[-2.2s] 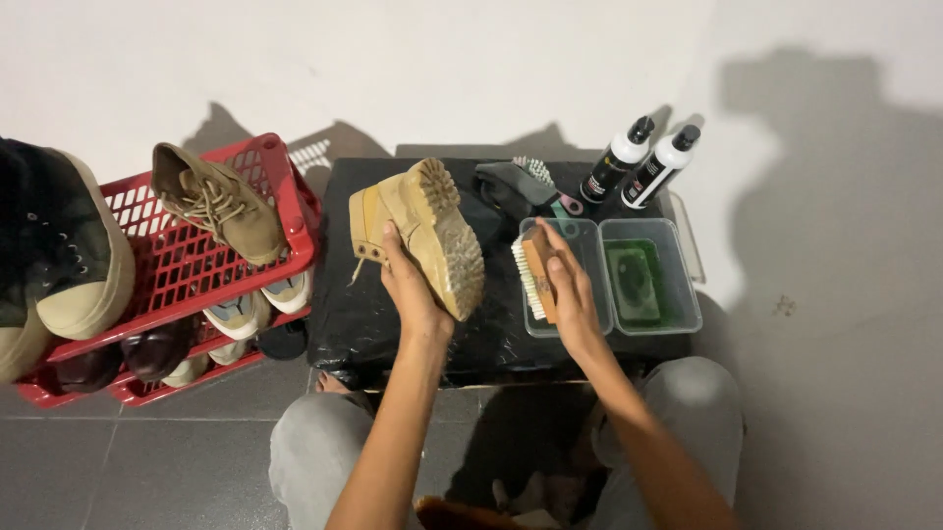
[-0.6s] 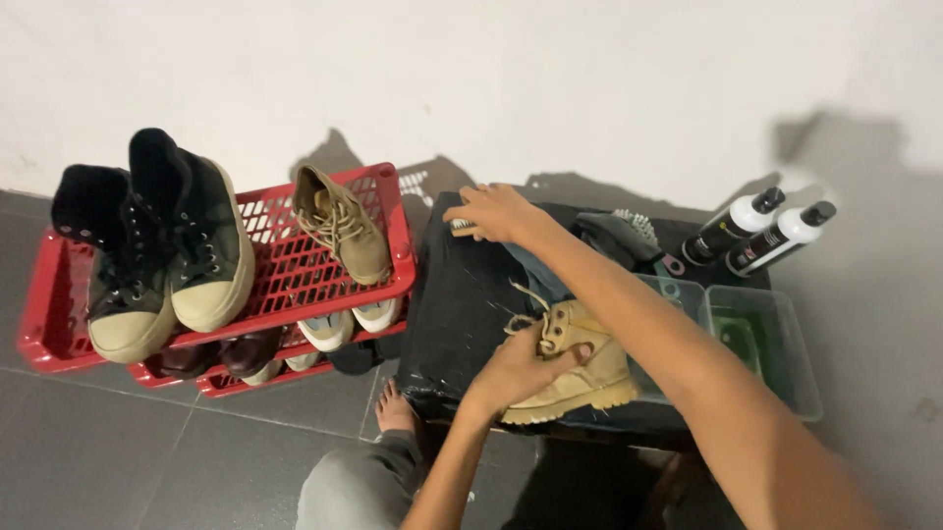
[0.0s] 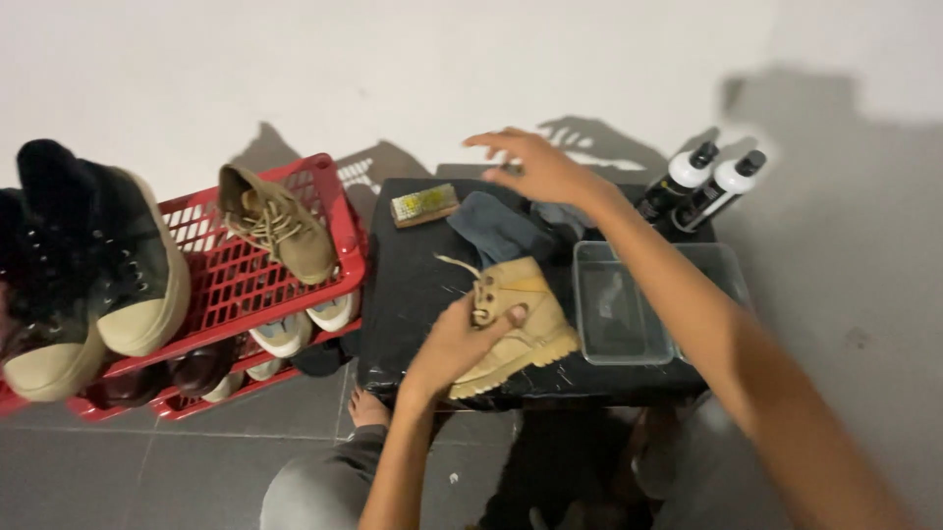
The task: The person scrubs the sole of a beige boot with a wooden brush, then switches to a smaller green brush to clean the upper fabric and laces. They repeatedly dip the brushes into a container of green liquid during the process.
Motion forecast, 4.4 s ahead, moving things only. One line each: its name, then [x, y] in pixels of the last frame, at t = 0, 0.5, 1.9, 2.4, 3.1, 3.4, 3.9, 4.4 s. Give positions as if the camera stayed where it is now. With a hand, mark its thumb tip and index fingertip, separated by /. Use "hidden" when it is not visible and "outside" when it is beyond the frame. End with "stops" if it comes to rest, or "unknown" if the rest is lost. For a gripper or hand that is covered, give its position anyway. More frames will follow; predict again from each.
beige lace-up boot: [516, 327] [481, 291] [481, 278] [483, 278] [471, 275] [462, 273] [465, 275] [471, 273]
small green brush: [622, 261] [622, 261] [616, 205] [609, 240] [621, 310] [631, 322] [625, 310] [613, 314]
left hand: [531, 316]/[503, 304] [479, 255]/[438, 280] [455, 262]/[470, 265] [455, 263]/[475, 263] [439, 265]/[457, 256] [424, 266]/[442, 252] [431, 264]/[445, 252] [438, 261]/[452, 251]
right hand: [490, 171]/[468, 140] [627, 240]/[620, 229] [623, 232]/[627, 227] [623, 262]/[633, 256] [639, 315]/[621, 304] [649, 328]/[631, 319] [642, 322]/[623, 314] [628, 328]/[610, 322]

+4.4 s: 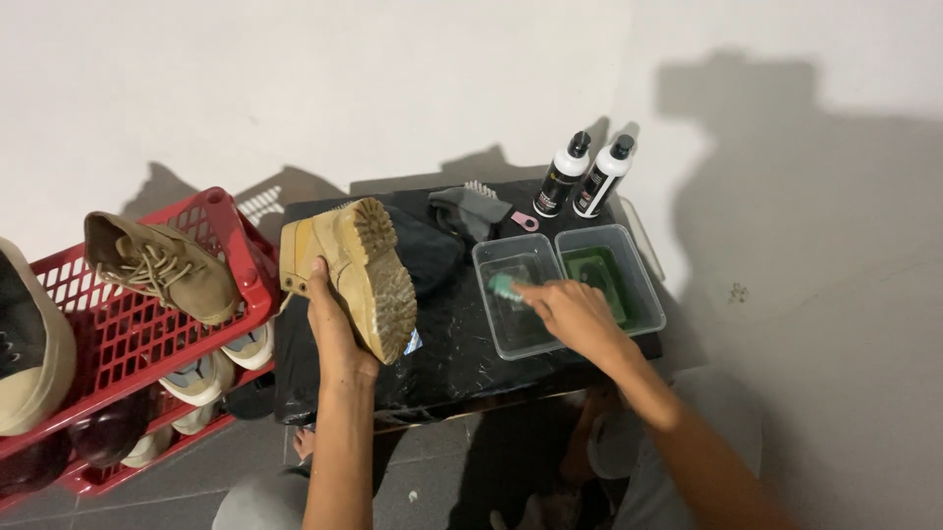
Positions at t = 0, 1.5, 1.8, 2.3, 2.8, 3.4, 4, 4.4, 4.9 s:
beige lace-up boot: [358, 274] [372, 280] [373, 264] [410, 276] [428, 285] [421, 280] [421, 290] [415, 286] [387, 284]
small green brush: [511, 289] [540, 237] [539, 224] [488, 289] [459, 330] [459, 329] [465, 302] [456, 308] [442, 294]
left hand: [313, 267]/[339, 255] [312, 256]/[357, 259] [341, 246]/[336, 262] [396, 261]/[375, 251] [416, 265]/[392, 249] [403, 262]/[372, 250] [405, 266]/[374, 256] [396, 274]/[370, 265] [361, 280]/[334, 293]
right hand: [531, 300]/[517, 297] [569, 256]/[548, 237] [559, 245]/[545, 223] [503, 298]/[502, 309] [471, 326]/[484, 341] [476, 337]/[486, 349] [487, 308]/[501, 331] [477, 318]/[490, 339] [471, 304]/[463, 271]

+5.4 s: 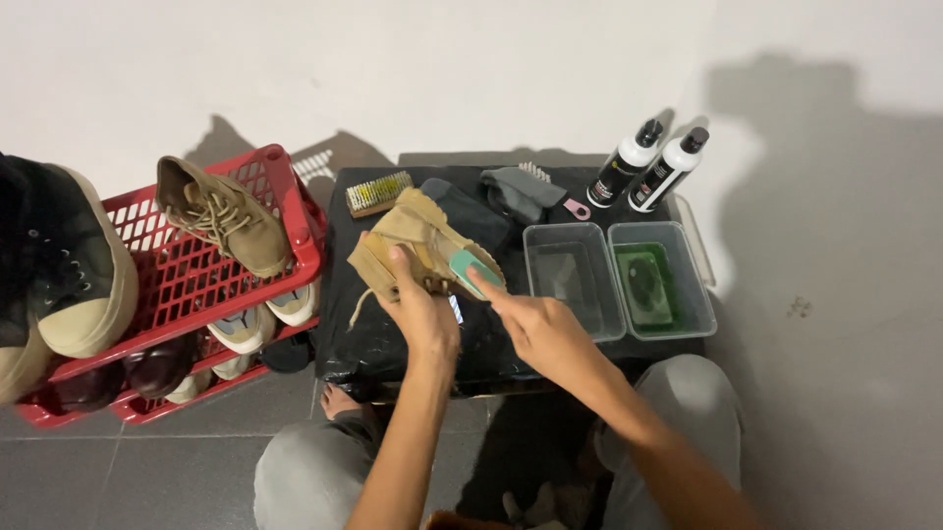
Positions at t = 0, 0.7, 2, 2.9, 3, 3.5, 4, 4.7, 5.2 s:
beige lace-up boot: [423, 247] [432, 247] [472, 244] [504, 262] [491, 251] [487, 251] [485, 246] [479, 247] [480, 260]
small green brush: [477, 274] [482, 270] [593, 250] [631, 213] [613, 223] [544, 221] [571, 209] [590, 216] [568, 246]
left hand: [384, 226]/[360, 252] [408, 260]/[381, 237] [449, 245]/[403, 223] [505, 278]/[485, 259] [493, 277]/[469, 253] [488, 260]/[464, 245] [481, 258]/[462, 246] [480, 256]/[451, 246] [480, 266]/[461, 258]
right hand: [504, 306]/[472, 273] [512, 311]/[481, 268] [550, 269]/[569, 279] [662, 232]/[599, 217] [625, 247]/[599, 249] [559, 247]/[552, 225] [583, 233]/[572, 210] [602, 234]/[590, 208] [579, 258]/[558, 239]

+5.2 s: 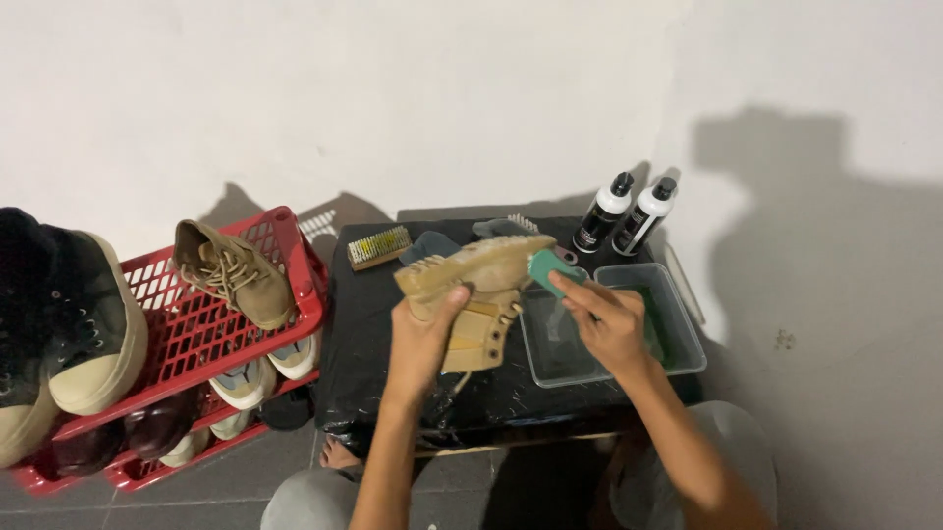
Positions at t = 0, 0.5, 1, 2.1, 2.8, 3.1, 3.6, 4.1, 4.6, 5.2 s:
beige lace-up boot: [476, 289] [466, 277] [481, 278] [491, 275] [495, 278] [489, 272] [489, 267] [487, 272] [445, 291] [440, 290]
small green brush: [556, 274] [576, 260] [567, 253] [566, 246] [590, 227] [568, 241] [551, 240] [553, 249] [532, 277] [442, 332]
left hand: [475, 294]/[458, 288] [458, 283]/[444, 278] [482, 286]/[457, 278] [469, 272]/[473, 276] [493, 294]/[470, 279] [492, 296]/[463, 277] [481, 284]/[468, 269] [468, 277]/[466, 279] [428, 283]/[421, 278] [423, 288]/[424, 288]
right hand: [566, 285]/[546, 268] [589, 272]/[571, 253] [582, 267]/[565, 245] [577, 266]/[563, 267] [599, 246]/[584, 230] [581, 261]/[563, 246] [567, 264]/[550, 251] [564, 271]/[552, 251] [525, 297]/[535, 264] [459, 340]/[452, 309]

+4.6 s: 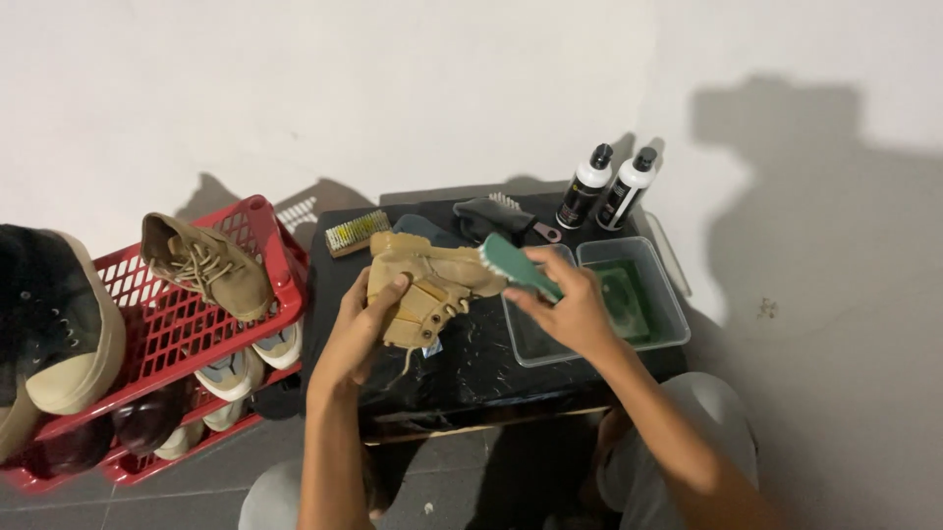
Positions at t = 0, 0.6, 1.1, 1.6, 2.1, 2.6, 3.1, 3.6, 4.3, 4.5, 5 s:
beige lace-up boot: [427, 283] [421, 282] [451, 304] [450, 308] [429, 271] [422, 266] [393, 263] [398, 266] [410, 272] [408, 275] [410, 264]
small green brush: [514, 265] [426, 325] [465, 263] [462, 266] [523, 224] [537, 290] [546, 281] [547, 260] [463, 291] [464, 278] [466, 274]
left hand: [408, 275]/[403, 271] [403, 280]/[406, 281] [474, 302]/[429, 281] [481, 318]/[409, 256] [429, 266]/[399, 246] [418, 257]/[405, 254] [382, 232]/[362, 249] [369, 258]/[383, 247] [395, 246]/[368, 278] [417, 270]/[364, 290] [420, 267]/[362, 277]
right hand: [508, 285]/[517, 251] [444, 332]/[435, 300] [462, 291]/[463, 285] [452, 294]/[460, 307] [534, 238]/[522, 225] [555, 295]/[543, 292] [564, 294]/[547, 283] [566, 278]/[551, 261] [483, 319]/[458, 291] [480, 304]/[455, 274] [483, 296]/[463, 267]

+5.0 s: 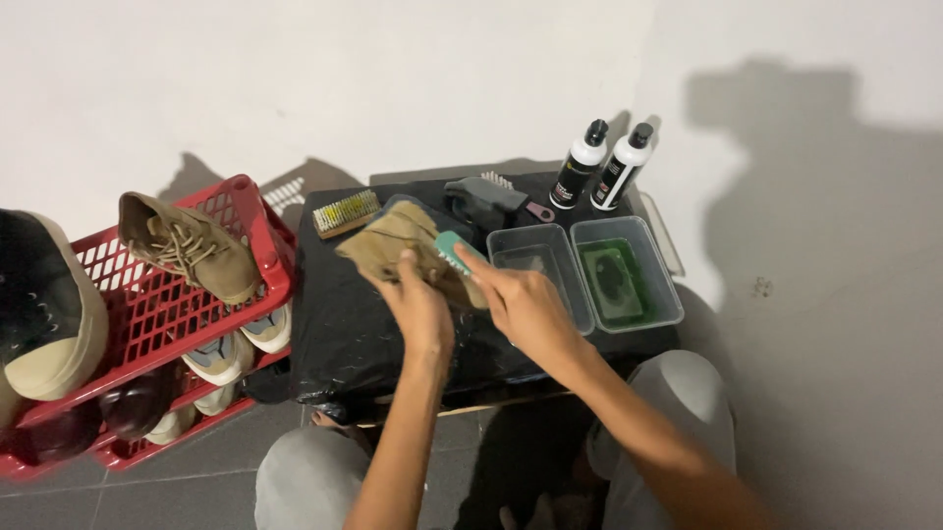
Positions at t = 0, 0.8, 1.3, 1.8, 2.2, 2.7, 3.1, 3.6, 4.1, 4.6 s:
beige lace-up boot: [402, 246] [369, 249] [388, 246] [439, 244] [453, 240] [477, 222] [487, 215] [475, 221] [473, 223] [471, 228]
small green brush: [460, 256] [460, 286] [476, 258] [539, 240] [571, 239] [583, 241] [597, 235] [585, 236] stops
left hand: [412, 249]/[353, 259] [350, 235]/[323, 251] [358, 237]/[343, 249] [406, 248]/[389, 258] [448, 239]/[379, 251] [448, 270]/[390, 238] [370, 304]/[379, 287] [446, 277]/[432, 253] [460, 283]/[442, 260] [457, 279]/[448, 262]
right hand: [478, 279]/[456, 249] [482, 314]/[455, 279] [491, 284]/[489, 233] [482, 274]/[503, 252] [512, 238]/[523, 238] [544, 225]/[540, 226] [552, 223]/[549, 221] [538, 225]/[536, 225] [532, 227]/[530, 228] [518, 234]/[532, 232]

